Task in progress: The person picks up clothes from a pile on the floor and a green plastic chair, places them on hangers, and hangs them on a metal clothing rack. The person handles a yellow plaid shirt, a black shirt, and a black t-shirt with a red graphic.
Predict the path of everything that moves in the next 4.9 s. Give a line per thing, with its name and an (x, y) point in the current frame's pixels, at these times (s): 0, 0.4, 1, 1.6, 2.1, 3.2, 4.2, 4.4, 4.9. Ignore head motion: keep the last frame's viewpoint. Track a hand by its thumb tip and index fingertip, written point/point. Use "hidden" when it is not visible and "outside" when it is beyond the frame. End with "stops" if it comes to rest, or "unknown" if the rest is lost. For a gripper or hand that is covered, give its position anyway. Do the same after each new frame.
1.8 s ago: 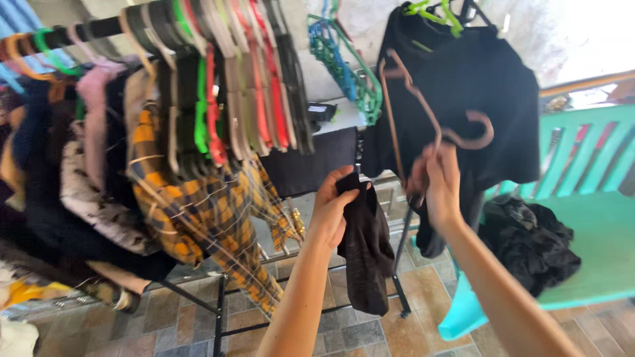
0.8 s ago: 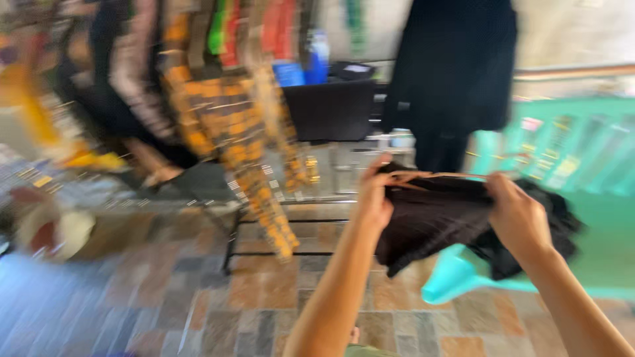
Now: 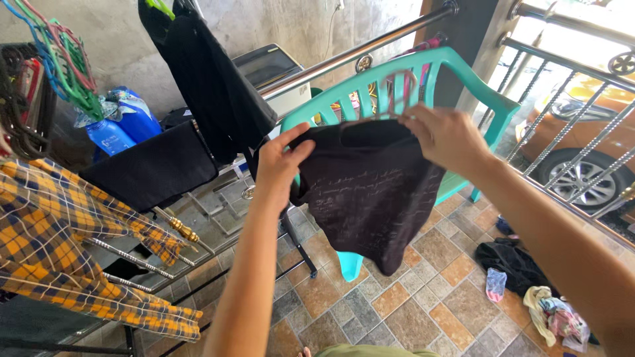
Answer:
black shirt with white script: (369, 188) (357, 164) (344, 172) (336, 164) (331, 133) (167, 50) (176, 72) hidden hidden
pink plastic hanger: (382, 117) (364, 61) (337, 59) (322, 75) (310, 40) outside hidden hidden hidden
left hand: (310, 148)/(306, 127) (290, 98)/(278, 101) (268, 83)/(250, 106) (281, 108)/(270, 103) (270, 85)/(252, 83) (214, 91)/(185, 69) (318, 116)/(306, 90) (335, 172)/(326, 155) (349, 190)/(344, 178)
right hand: (410, 125)/(404, 121) (395, 69)/(388, 65) (376, 56)/(367, 58) (395, 92)/(398, 78) (404, 54)/(395, 36) outside (328, 60)/(322, 48) (377, 141)/(372, 138) (378, 178)/(373, 177)

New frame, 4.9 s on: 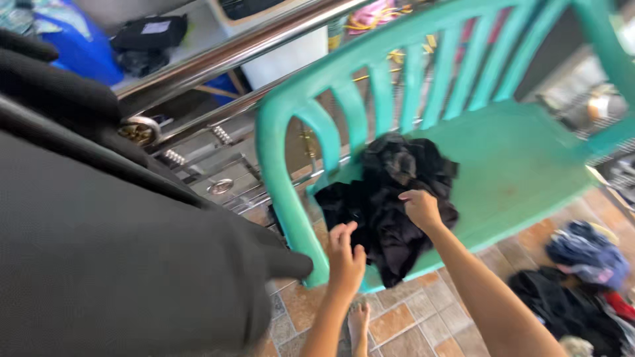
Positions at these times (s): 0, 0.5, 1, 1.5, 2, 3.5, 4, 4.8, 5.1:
black ribbed top: (402, 183) (390, 170) (441, 147) (491, 294) (516, 227) (494, 273) (438, 273) outside outside
left hand: (356, 244)/(352, 222) (367, 226)/(363, 207) (412, 168)/(377, 143) (523, 207)/(483, 185) (454, 265)/(461, 249) (432, 303)/(403, 285) (302, 316)/(262, 330) outside outside
right hand: (409, 200)/(401, 194) (384, 182)/(384, 173) (494, 101)/(490, 87) (513, 204)/(484, 181) (590, 103)/(562, 112) (620, 219)/(608, 199) (535, 246)/(517, 236) unknown

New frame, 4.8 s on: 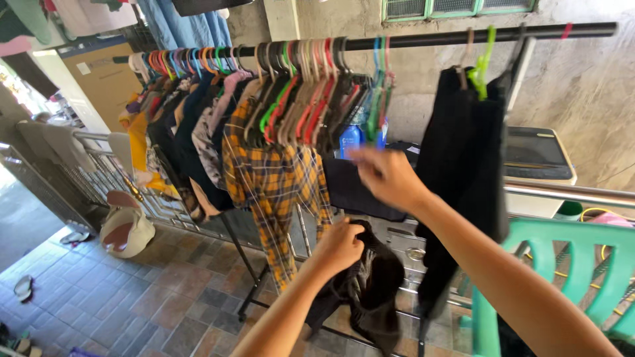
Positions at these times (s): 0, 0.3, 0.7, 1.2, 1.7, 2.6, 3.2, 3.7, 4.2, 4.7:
black ribbed top: (367, 288) (321, 268) (332, 262) (349, 296) (414, 317) outside (442, 232) (417, 171) (401, 151) (401, 151)
dark gray plastic hanger: (347, 94) (338, 93) (350, 100) (364, 191) (422, 270) outside (431, 140) (426, 76) hidden hidden
left hand: (355, 241)/(359, 230) (326, 229)/(325, 211) (321, 233)/(321, 205) (354, 245)/(347, 225) (372, 254)/(384, 238) (464, 355)/(462, 297) (419, 221)/(420, 198) (414, 209)/(401, 170) (439, 315)/(444, 301) outside
right hand: (365, 170)/(353, 156) (336, 90)/(345, 73) (354, 86)/(362, 73) (387, 225)/(383, 221) (463, 303)/(462, 299) outside (443, 143)/(444, 123) (426, 102)/(435, 81) (428, 275)/(445, 253) outside

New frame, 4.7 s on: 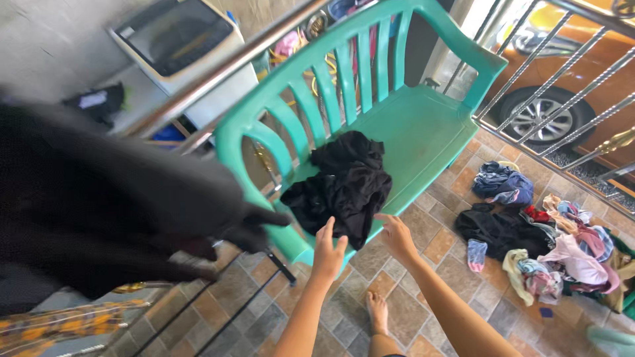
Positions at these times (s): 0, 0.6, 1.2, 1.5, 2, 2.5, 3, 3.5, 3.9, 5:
black t-shirt with red graphic: (355, 203) (355, 203) (356, 134) (389, 75) (414, 192) (438, 193) (415, 194) (410, 179) (420, 207) (412, 193)
left hand: (344, 237)/(331, 217) (351, 204)/(341, 193) (357, 164)/(337, 150) (344, 160)/(335, 154) (371, 141)/(380, 143) (438, 195)/(404, 159) (399, 172)/(396, 165) (297, 166)/(312, 159) (392, 142)/(397, 144) (349, 154)/(376, 142)
right hand: (384, 227)/(376, 213) (367, 199)/(353, 193) (370, 107)/(362, 102) (479, 40)/outside (412, 179)/(404, 163) (441, 154)/(411, 143) (406, 178)/(398, 155) (505, 122)/(494, 113) (404, 201)/(398, 180) (440, 160)/(440, 148)

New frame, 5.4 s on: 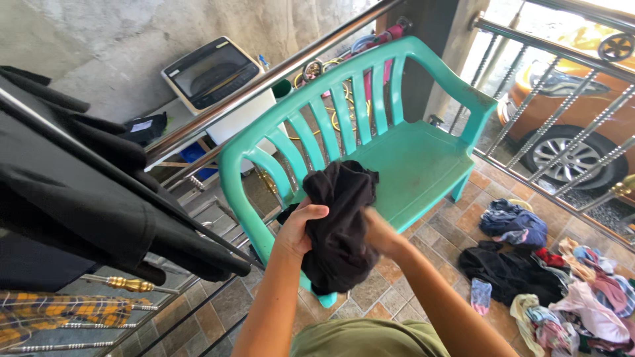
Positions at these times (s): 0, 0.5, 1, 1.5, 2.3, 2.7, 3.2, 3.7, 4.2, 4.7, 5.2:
black t-shirt with red graphic: (339, 228) (364, 234) (347, 225) (359, 187) (396, 180) (367, 206) (341, 197) (332, 221) (363, 204) (339, 235) (378, 222)
left hand: (323, 209)/(332, 184) (364, 226)/(367, 199) (329, 180)/(324, 185) (309, 185)/(304, 180) (360, 207)/(363, 200) (323, 186)/(334, 182) (315, 168)/(337, 157) (319, 176)/(337, 175) (333, 206)/(340, 203) (319, 180)/(331, 188) (363, 192)/(348, 179)
right hand: (348, 222)/(346, 215) (356, 208)/(348, 208) (369, 211)/(364, 205) (405, 134)/(393, 136) (433, 115)/(425, 102) (452, 134)/(446, 133) (398, 193)/(382, 196) (350, 189)/(344, 174) (394, 150)/(395, 144) (362, 196)/(358, 192) (356, 180)/(341, 159)

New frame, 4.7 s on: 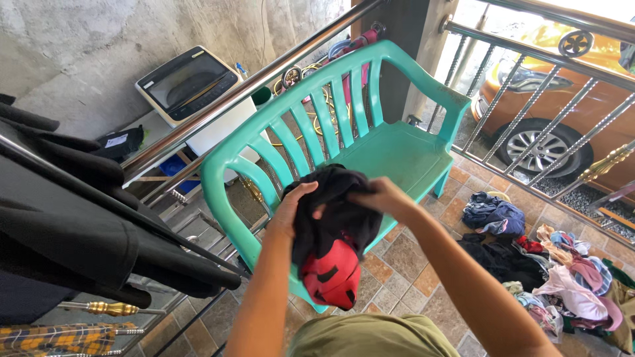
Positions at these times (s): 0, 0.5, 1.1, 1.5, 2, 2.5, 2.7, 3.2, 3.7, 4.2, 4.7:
black t-shirt with red graphic: (332, 238) (370, 223) (338, 207) (364, 211) (382, 206) (341, 200) (316, 197) (288, 231) outside outside outside
left hand: (310, 185)/(322, 193) (354, 195)/(338, 183) (265, 159)/(261, 161) (322, 184)/(315, 163) (350, 185)/(345, 169) (287, 167)/(277, 164) (279, 198)/(274, 171) (233, 234)/(250, 226) (105, 334)/(95, 287) outside outside
right hand: (353, 199)/(349, 195) (346, 183)/(331, 164) (400, 185)/(402, 178) (365, 161)/(365, 156) (388, 122)/(388, 120) (370, 183)/(351, 162) (364, 192)/(332, 183) (324, 190)/(310, 172) outside/(142, 353) outside outside

